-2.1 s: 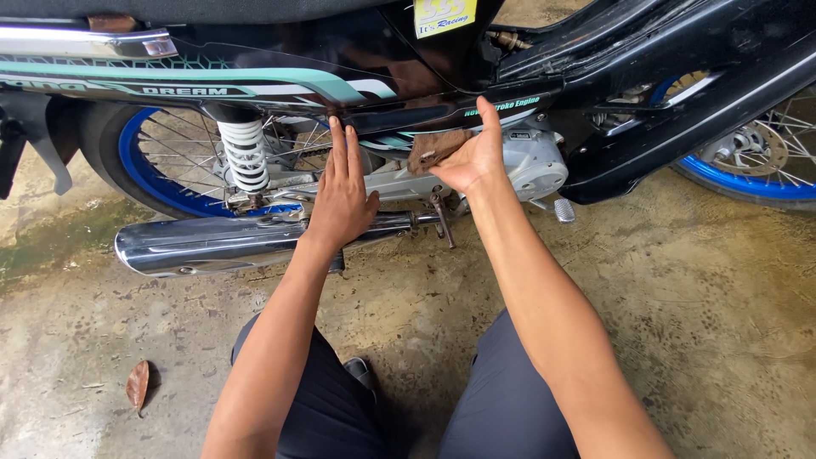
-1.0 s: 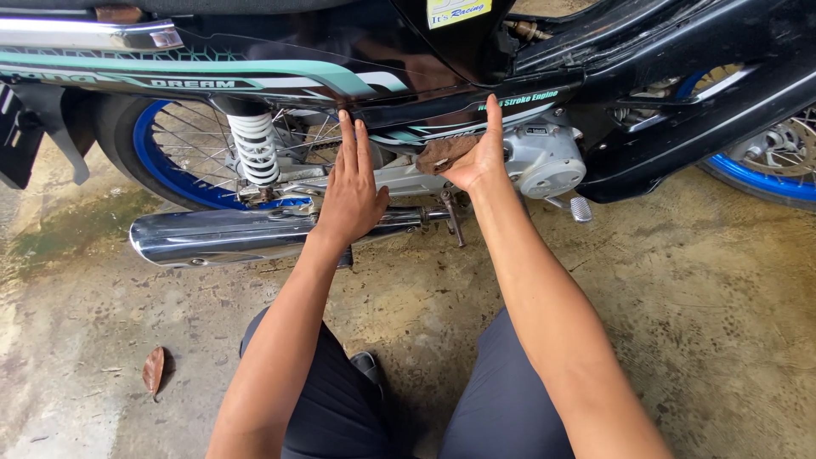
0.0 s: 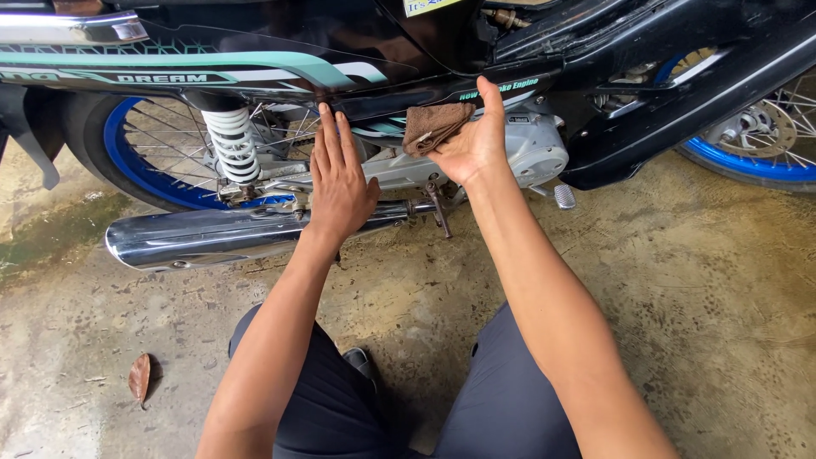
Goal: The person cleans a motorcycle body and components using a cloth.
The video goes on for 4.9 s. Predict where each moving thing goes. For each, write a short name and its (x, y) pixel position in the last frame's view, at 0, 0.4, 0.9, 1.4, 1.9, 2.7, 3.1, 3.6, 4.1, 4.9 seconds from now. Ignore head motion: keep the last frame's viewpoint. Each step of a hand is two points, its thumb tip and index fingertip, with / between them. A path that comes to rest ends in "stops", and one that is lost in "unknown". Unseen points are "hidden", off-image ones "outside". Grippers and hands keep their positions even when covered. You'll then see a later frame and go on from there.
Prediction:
folded brown cloth: (433, 126) (428, 142) (432, 135) (443, 123) (441, 144) (465, 113) (460, 134) (455, 130) (526, 95) (511, 101)
left hand: (370, 181)/(336, 117) (369, 180)/(332, 115) (382, 182)/(374, 117) (384, 188)/(390, 126) (382, 187)/(389, 123) (378, 184)/(392, 122) (394, 185)/(395, 122) (398, 185)/(399, 121) (402, 188)/(401, 125) (408, 187)/(405, 123)
right hand: (482, 78)/(435, 106) (473, 92)/(420, 102) (480, 81)/(436, 111) (502, 72)/(448, 109) (505, 104)/(446, 106) (535, 65)/(475, 99) (507, 92)/(463, 100) (472, 94)/(466, 99) (495, 79)/(550, 83) (484, 122)/(536, 87)

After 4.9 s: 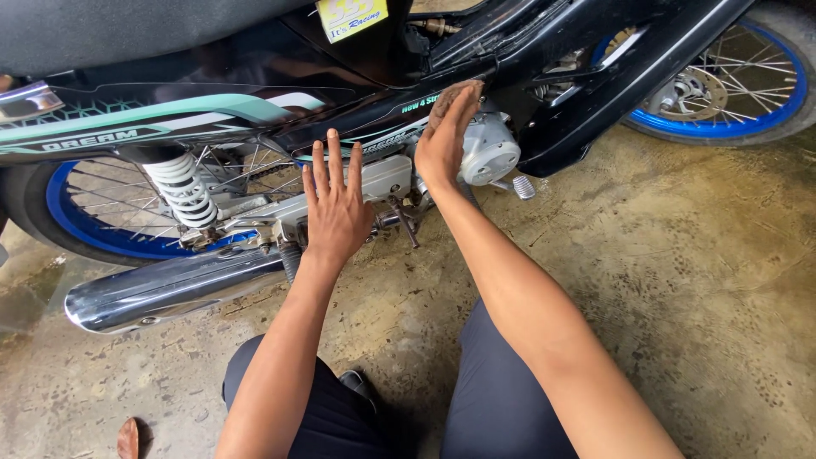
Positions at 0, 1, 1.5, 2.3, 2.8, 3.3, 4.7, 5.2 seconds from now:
folded brown cloth: (454, 103) (480, 87) (433, 104) (483, 76) (404, 111) (412, 108) (411, 117) (447, 91)
right hand: (433, 128)/(475, 86) (467, 120)/(500, 66) (445, 143)/(423, 85) (466, 130)/(497, 54) (413, 161)/(391, 94) (433, 142)/(395, 93) (411, 172)/(409, 102) (447, 147)/(451, 69)

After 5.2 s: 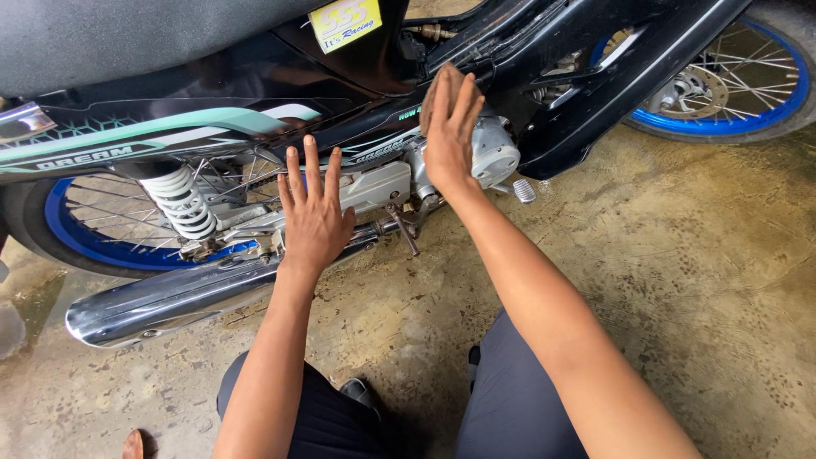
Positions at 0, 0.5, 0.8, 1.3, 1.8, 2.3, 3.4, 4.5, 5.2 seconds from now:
folded brown cloth: (441, 92) (452, 108) (416, 122) (389, 126) (411, 116) (465, 82) (450, 86) (457, 79) (437, 94)
left hand: (350, 211)/(334, 149) (347, 211)/(332, 150) (349, 212)/(332, 149) (346, 211)/(328, 150) (343, 212)/(327, 149) (344, 211)/(327, 149) (341, 201)/(317, 141) (344, 203)/(325, 140) (348, 202)/(328, 140)
right hand: (443, 148)/(445, 70) (434, 134)/(482, 97) (395, 151)/(445, 99) (373, 158)/(415, 109) (397, 144)/(440, 93) (455, 102)/(488, 59) (452, 127)/(459, 57) (465, 117)/(468, 48) (437, 140)/(438, 65)

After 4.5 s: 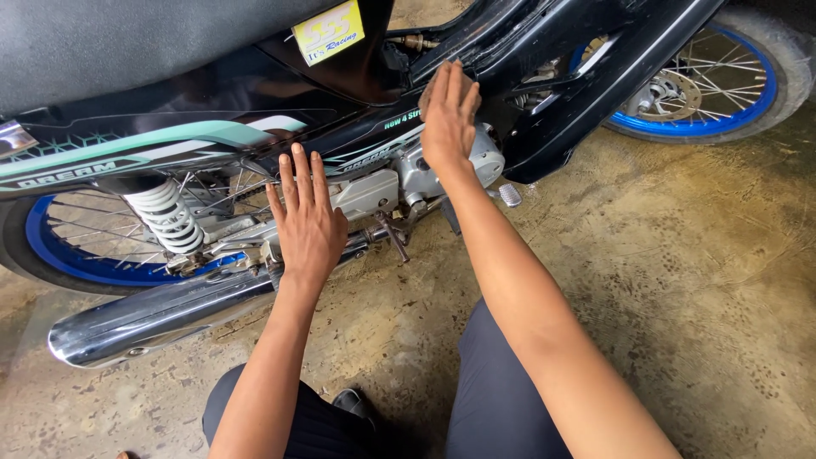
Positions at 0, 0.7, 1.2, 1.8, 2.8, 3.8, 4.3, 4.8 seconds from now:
folded brown cloth: (440, 91) (420, 105) (421, 102) (463, 87) (441, 93) (377, 152) (439, 115) (419, 134)
right hand: (449, 127)/(449, 61) (422, 150)/(421, 78) (423, 137)/(424, 75) (457, 123)/(476, 65) (452, 136)/(453, 57) (364, 176)/(405, 128) (421, 138)/(471, 90) (398, 161)/(452, 109)

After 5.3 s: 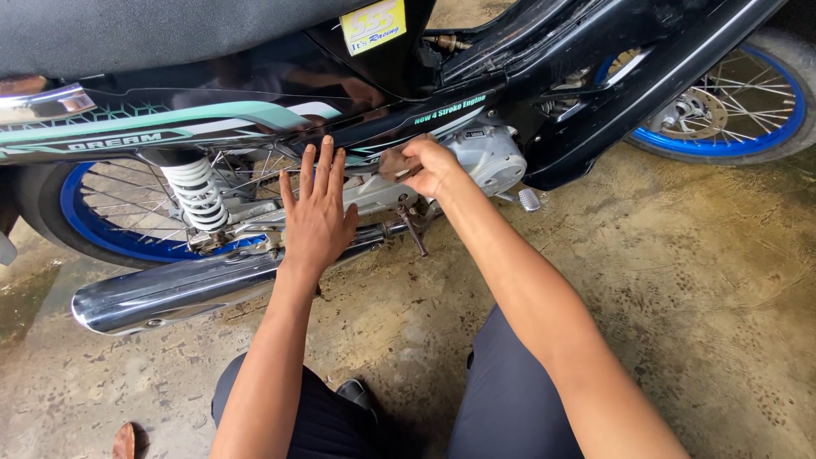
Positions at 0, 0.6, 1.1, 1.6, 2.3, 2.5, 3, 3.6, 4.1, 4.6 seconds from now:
folded brown cloth: (398, 164) (464, 125) (380, 174) (423, 144) (374, 176) (367, 161) (427, 138) (385, 165) (419, 133) (434, 113)
left hand: (351, 209)/(339, 151) (343, 202)/(327, 144) (345, 204)/(329, 146) (345, 203)/(330, 147) (331, 212)/(326, 148) (327, 211)/(324, 148) (330, 208)/(323, 148) stops
right hand: (400, 148)/(404, 142) (441, 137)/(494, 116) (384, 160)/(384, 156) (433, 126)/(432, 119) (379, 161)/(379, 159) (376, 146)/(371, 146) (436, 121)/(434, 113) (388, 152)/(385, 149) (424, 121)/(426, 112) (423, 136)/(462, 88)

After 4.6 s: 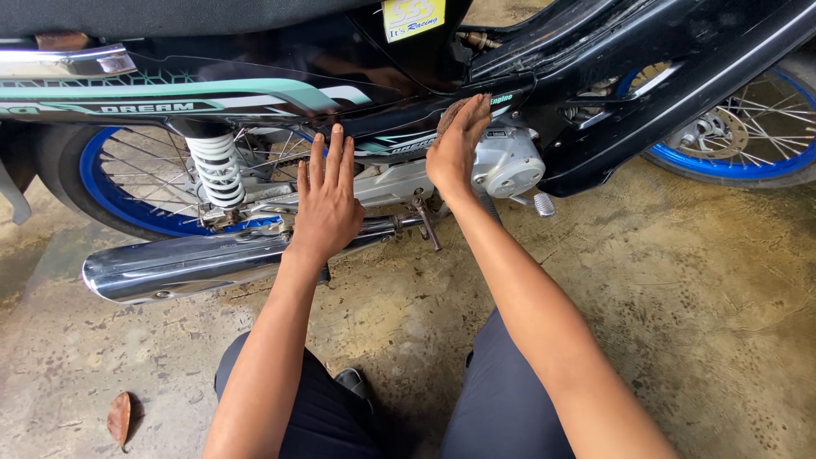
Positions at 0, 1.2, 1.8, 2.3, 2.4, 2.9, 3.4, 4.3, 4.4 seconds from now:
folded brown cloth: (455, 116) (433, 121) (510, 92) (420, 127) (382, 131) (416, 117) (377, 128) (402, 127) (378, 131)
left hand: (346, 202)/(346, 139) (359, 206)/(347, 140) (360, 207)/(345, 141) (356, 210)/(341, 144) (351, 211)/(340, 145) (351, 197)/(321, 135) (339, 197)/(305, 136) stops
right hand: (442, 138)/(486, 94) (441, 159)/(430, 101) (505, 131)/(513, 74) (422, 156)/(408, 110) (402, 169)/(357, 129) (419, 144)/(398, 109) (384, 157)/(349, 126) (410, 149)/(373, 119) (388, 153)/(348, 125)

